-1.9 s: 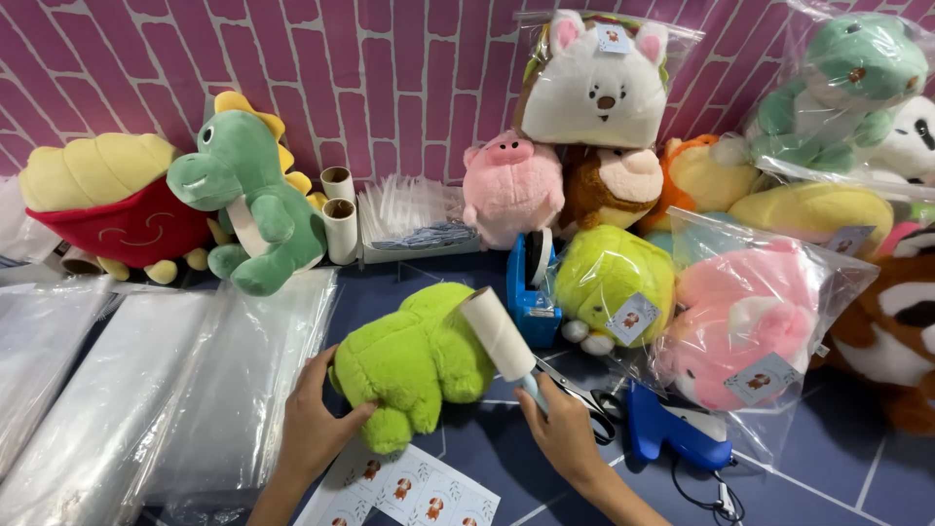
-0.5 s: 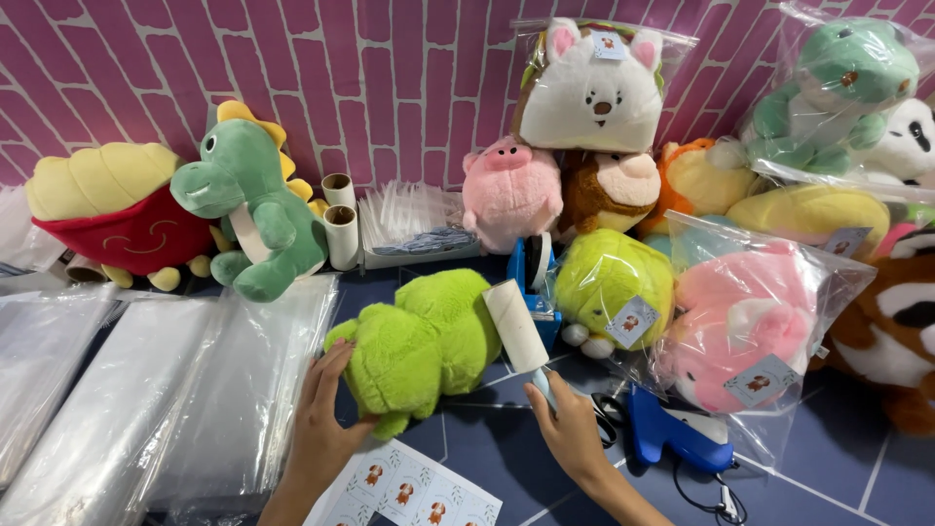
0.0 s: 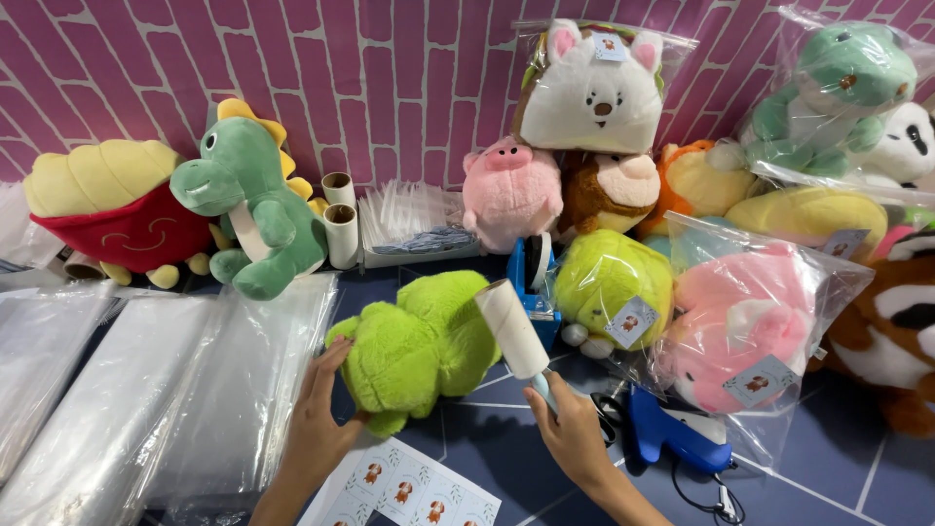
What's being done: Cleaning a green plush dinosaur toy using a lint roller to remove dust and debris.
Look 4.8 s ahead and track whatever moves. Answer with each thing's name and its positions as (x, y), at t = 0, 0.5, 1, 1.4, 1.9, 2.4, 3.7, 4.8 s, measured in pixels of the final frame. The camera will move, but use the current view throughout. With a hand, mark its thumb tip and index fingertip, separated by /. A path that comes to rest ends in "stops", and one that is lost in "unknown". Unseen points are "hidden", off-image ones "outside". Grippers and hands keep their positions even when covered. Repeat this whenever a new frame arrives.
lint roller with light blue handle: (516, 338) (488, 360) (510, 342) (510, 340) (512, 336) (483, 364) (480, 357) (501, 334)
left hand: (368, 414)/(351, 345) (367, 414)/(354, 347) (359, 413)/(348, 349) (368, 409)/(351, 350) (389, 410)/(352, 356) (388, 406)/(341, 335) (401, 408)/(344, 366) (388, 401)/(346, 365)
right hand: (528, 394)/(534, 381) (507, 414)/(517, 404) (521, 397)/(527, 386) (519, 397)/(524, 396) (525, 392)/(527, 376) (505, 418)/(516, 400) (514, 414)/(511, 394) (527, 398)/(526, 376)

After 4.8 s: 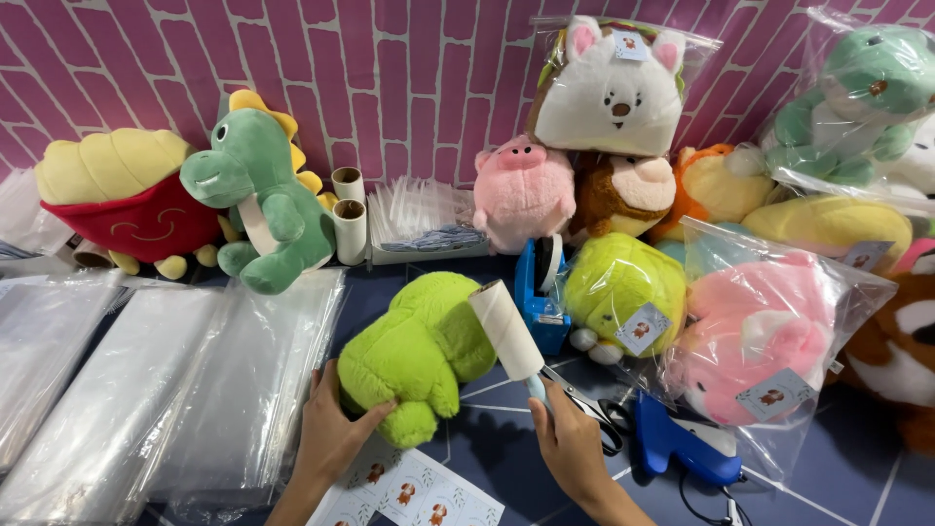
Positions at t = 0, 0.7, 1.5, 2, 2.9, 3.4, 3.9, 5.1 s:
lint roller with light blue handle: (510, 338) (484, 354) (467, 371) (490, 352) (479, 364) (455, 387) (473, 364) (432, 427)
right hand: (534, 404)/(534, 381) (521, 410)/(522, 393) (509, 429)/(509, 409) (525, 413)/(522, 397) (515, 425)/(515, 403) (500, 437)/(500, 417) (511, 421)/(513, 404) (489, 457)/(485, 436)

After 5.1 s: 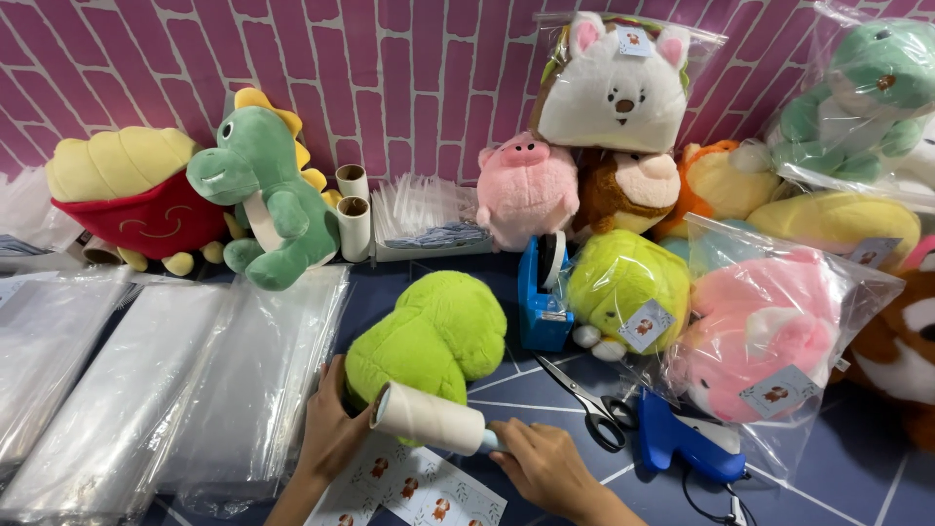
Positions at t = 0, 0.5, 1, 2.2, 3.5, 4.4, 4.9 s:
lime green furry plush dinosaur: (425, 348) (425, 351) (422, 353) (430, 345) (418, 343) (424, 342) (410, 335)
lint roller with light blue handle: (435, 421) (454, 389) (483, 356) (524, 327) (479, 365) (481, 363) (520, 331)
left hand: (390, 393)/(349, 351) (394, 400)/(345, 351) (389, 405)/(358, 366) (424, 408)/(348, 330) (404, 407)/(346, 321) (405, 418)/(353, 323) (391, 409)/(333, 318)
right hand: (492, 451)/(489, 430) (502, 435)/(504, 420) (519, 412)/(523, 396) (546, 389)/(535, 376) (518, 419)/(520, 410) (522, 415)/(518, 398) (544, 390)/(532, 382)

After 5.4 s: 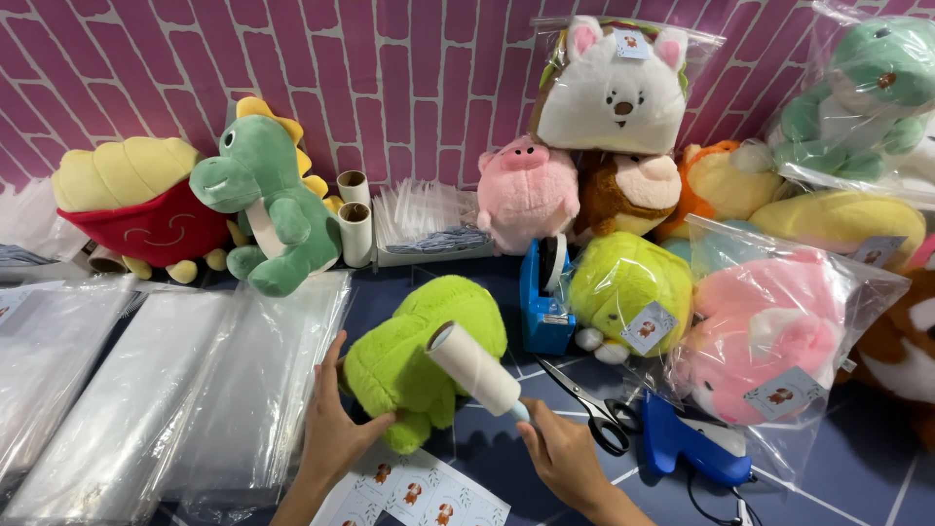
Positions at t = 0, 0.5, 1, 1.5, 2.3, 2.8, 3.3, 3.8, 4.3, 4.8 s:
lint roller with light blue handle: (481, 374) (503, 346) (509, 348) (517, 337) (501, 350) (541, 330) (466, 406) (483, 379) (470, 397) (472, 399)
left hand: (400, 411)/(344, 333) (392, 403)/(345, 341) (387, 402)/(344, 339) (391, 408)/(347, 338) (398, 416)/(339, 328) (405, 426)/(351, 339) (409, 422)/(378, 361) stops
right hand: (522, 424)/(520, 409) (533, 406)/(534, 402) (537, 407)/(527, 394) (538, 398)/(532, 394) (531, 412)/(528, 394) (559, 393)/(543, 378) (509, 444)/(507, 422) (523, 428)/(523, 408) (515, 443)/(511, 425) (519, 444)/(514, 423)

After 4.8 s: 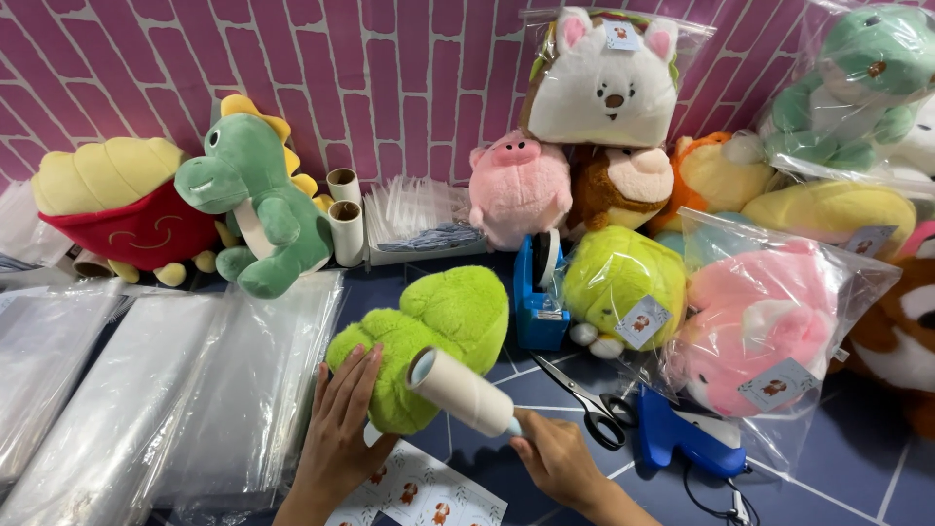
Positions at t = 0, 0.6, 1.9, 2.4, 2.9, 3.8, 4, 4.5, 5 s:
lime green furry plush dinosaur: (421, 343) (418, 343) (413, 339) (404, 332) stops
lint roller with light blue handle: (467, 396) (505, 351) (490, 364) (459, 397) (458, 403) (458, 395) (467, 387) (479, 373) (484, 363)
left hand: (406, 422)/(376, 360) (404, 422)/(374, 357) (401, 418)/(367, 355) (390, 410)/(355, 351) (393, 410)/(353, 350) stops
right hand: (515, 440)/(510, 419) (535, 412)/(526, 401) (527, 420)/(521, 403) (510, 439)/(506, 422) (508, 444)/(500, 422) (508, 438)/(504, 421) (514, 434)/(510, 418) (521, 426)/(515, 409) (523, 420)/(515, 405)

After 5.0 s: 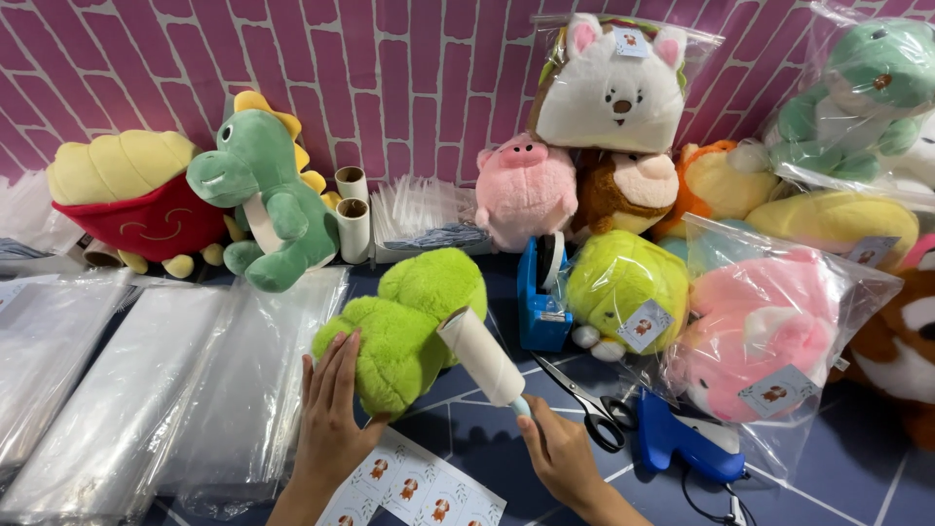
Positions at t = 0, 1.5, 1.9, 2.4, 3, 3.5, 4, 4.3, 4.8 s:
lime green furry plush dinosaur: (403, 327) (421, 338) (422, 338) (419, 338) (421, 342) (413, 341) (399, 328) (420, 338) (411, 334)
lint roller with light blue handle: (486, 362) (472, 389) (478, 380) (477, 384) (540, 331) (523, 338) (489, 359) (532, 332) (521, 336)
left hand: (393, 410)/(354, 342) (385, 404)/(378, 355) (376, 403)/(382, 360) (367, 397)/(383, 364) (354, 391)/(392, 369) (364, 390)/(395, 370) (366, 394)/(378, 362) (382, 410)/(368, 350) (371, 404)/(359, 336)
right hand: (525, 419)/(516, 405) (518, 434)/(512, 413) (521, 428)/(513, 412) (524, 430)/(515, 413) (558, 390)/(538, 380) (547, 398)/(528, 384) (526, 416)/(517, 403) (554, 392)/(534, 379) (545, 397)/(527, 385)

